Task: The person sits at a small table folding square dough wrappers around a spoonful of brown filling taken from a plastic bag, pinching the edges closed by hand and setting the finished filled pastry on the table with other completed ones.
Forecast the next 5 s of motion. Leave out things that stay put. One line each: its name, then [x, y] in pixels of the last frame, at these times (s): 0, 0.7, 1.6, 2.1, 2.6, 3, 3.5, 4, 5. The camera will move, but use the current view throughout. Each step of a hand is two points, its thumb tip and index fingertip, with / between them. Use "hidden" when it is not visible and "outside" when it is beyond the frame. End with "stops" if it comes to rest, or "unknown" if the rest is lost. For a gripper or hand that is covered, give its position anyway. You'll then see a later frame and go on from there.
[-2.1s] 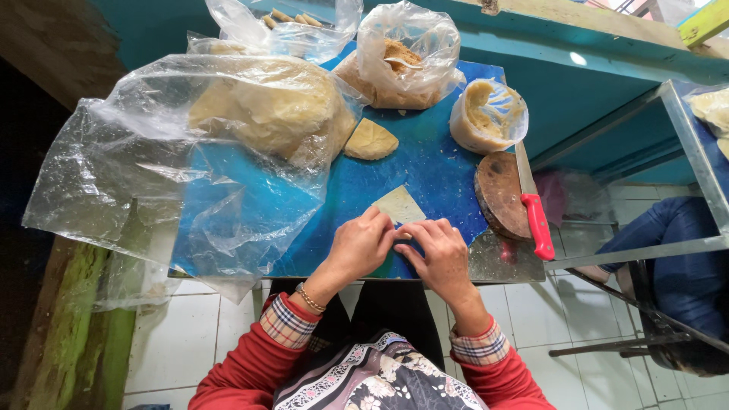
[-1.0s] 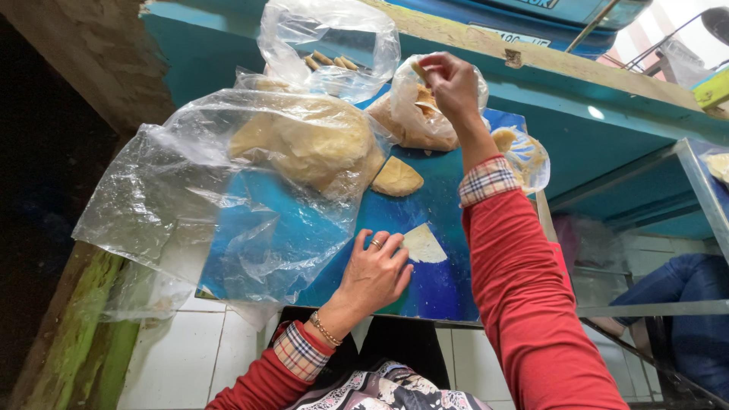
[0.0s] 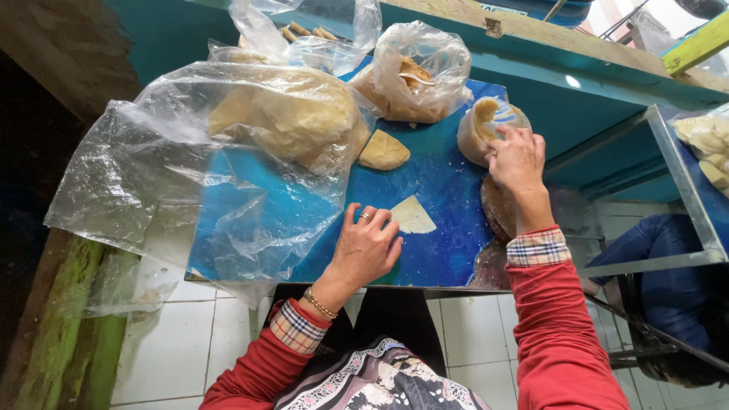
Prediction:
small spoon: [415, 79] [415, 79] [422, 80] [432, 127] [425, 211] [431, 207] [429, 79] [423, 74] [423, 74]
left hand: [400, 240]/[390, 233] [394, 239]/[390, 233] [396, 244]/[391, 237] [386, 229]/[389, 220] [393, 231]/[409, 213] [391, 223]/[395, 212] [386, 220]/[382, 219] [391, 216]/[385, 211] [402, 227]/[399, 218]
right hand: [490, 156]/[490, 148] [442, 220]/[409, 201] [432, 68]/[432, 72] [459, 131]/[452, 136] [445, 210]/[443, 207] [456, 204]/[454, 202] [443, 63]/[444, 64] [432, 211]/[435, 210] [407, 234]/[412, 217]

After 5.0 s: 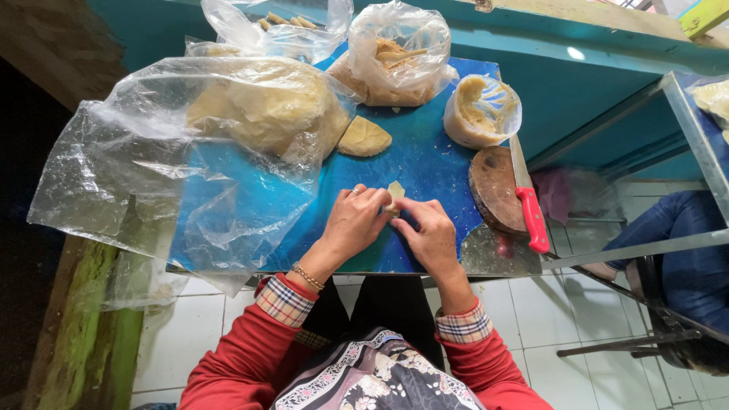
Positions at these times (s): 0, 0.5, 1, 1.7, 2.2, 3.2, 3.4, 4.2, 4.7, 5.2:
left hand: [389, 214]/[385, 206] [390, 193]/[388, 195] [389, 190]/[383, 187] [392, 201]/[385, 203] [386, 201]/[387, 203] [373, 205]/[380, 197] [375, 208]/[382, 199] [367, 172]/[366, 152] [365, 174]/[365, 156] [361, 182]/[363, 168]
right hand: [394, 221]/[398, 203] [393, 202]/[401, 198] [394, 198]/[394, 192] [397, 214]/[401, 207] [401, 216]/[396, 199] [346, 43]/[353, 46] [372, 157]/[372, 143] [368, 141]/[369, 133] [367, 124]/[370, 119] [423, 102]/[424, 101]

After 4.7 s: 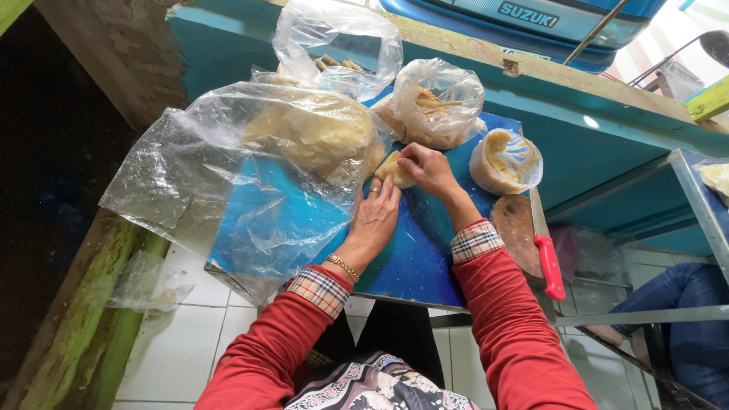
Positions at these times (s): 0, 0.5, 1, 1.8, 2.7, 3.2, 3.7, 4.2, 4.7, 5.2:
torn dough wrapper scrap: hidden [440, 155] [462, 179] hidden [464, 189] stops
pale dough wrapper: hidden hidden hidden [403, 154] [421, 229] [437, 212] [411, 223] stops
ragged pale dough wrapper: hidden hidden hidden hidden [417, 230] [403, 229] [387, 237] [399, 232] [417, 242] [417, 243]
left hand: [390, 204]/[392, 187] [385, 211]/[388, 198] [384, 217]/[389, 206] [385, 211]/[395, 182] [416, 223]/[410, 224] [389, 223]/[391, 227] [361, 233]/[371, 230] [388, 226]/[384, 221] [411, 247]/[402, 235] [404, 257]/[405, 249]
right hand: [398, 158]/[401, 155] [452, 145]/[452, 145] [464, 179]/[468, 175] [413, 147]/[407, 148] [416, 233]/[420, 229] [455, 211]/[448, 211] [423, 248]/[414, 233] [424, 237]/[418, 229] [431, 242]/[431, 235] [426, 242]/[417, 226]

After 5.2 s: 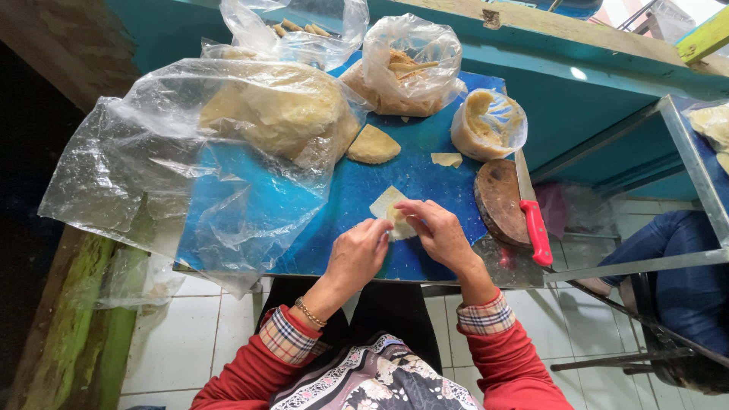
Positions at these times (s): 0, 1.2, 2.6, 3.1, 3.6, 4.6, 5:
right hand: [410, 218]/[399, 203] [480, 151]/[484, 129] [471, 142]/[484, 126] [422, 211]/[392, 193] [428, 199]/[386, 188] [465, 172]/[461, 155] [408, 68]/[413, 61]

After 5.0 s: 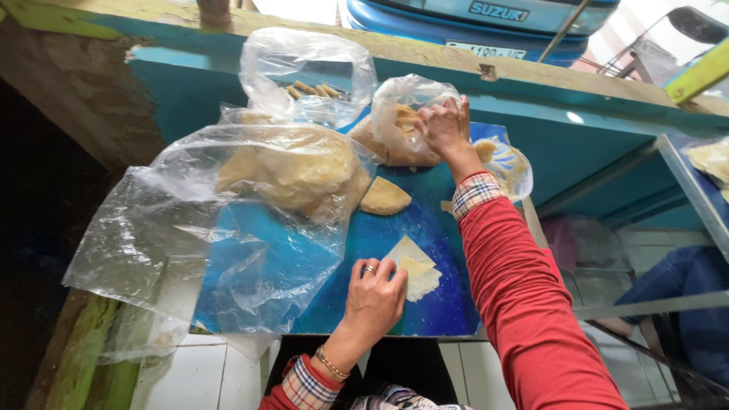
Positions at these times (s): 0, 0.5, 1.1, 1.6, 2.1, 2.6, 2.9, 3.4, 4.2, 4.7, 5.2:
small spoon: [411, 117] [421, 123] [425, 259] [423, 267] [423, 269] [444, 171] [409, 128] [417, 127] stops
ragged pale dough wrapper: [419, 276] [419, 276] [419, 276] [419, 276] [419, 276] [419, 276] [419, 276] [419, 276] [417, 273] [412, 270] [410, 288]
left hand: [402, 284]/[400, 280] [400, 281]/[399, 276] [389, 270]/[395, 260] [404, 286]/[415, 271] [393, 281]/[398, 272] [398, 292]/[390, 285] [397, 289]/[392, 286] [398, 282]/[393, 282] [412, 295]/[409, 284] [388, 264]/[389, 263] [406, 305]/[404, 301]
right hand: [413, 119]/[418, 112] [433, 115]/[433, 114] [440, 251]/[440, 250] [440, 267]/[434, 260] [443, 266]/[436, 262] [466, 165]/[461, 162] [415, 117]/[412, 110] [434, 278]/[439, 268] [420, 290]/[421, 274] [414, 283]/[413, 276] [407, 298]/[415, 293]

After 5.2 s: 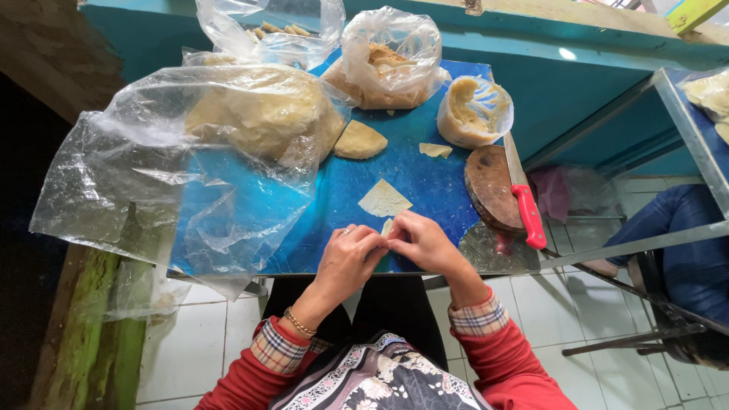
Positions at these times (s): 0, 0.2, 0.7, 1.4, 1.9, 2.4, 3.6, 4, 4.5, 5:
small spoon: [392, 68] [392, 68] [392, 68] [392, 68] [392, 68] [392, 68] [393, 72] [388, 66] [412, 69] [416, 70]
left hand: [385, 249]/[383, 246] [383, 242]/[382, 242] [390, 248]/[387, 244] [386, 237]/[383, 233] [387, 228]/[382, 228] [371, 214]/[375, 204] [374, 234]/[380, 219] [375, 233]/[379, 221] [375, 229]/[379, 219] [372, 224]/[378, 216]
right hand: [388, 244]/[396, 240] [391, 239]/[396, 237] [395, 241]/[397, 236] [394, 235]/[397, 231] [393, 235]/[394, 228] [386, 236]/[389, 216] [392, 72]/[397, 66] [394, 56]/[387, 56] [429, 59]/[423, 62] [433, 64]/[427, 66]

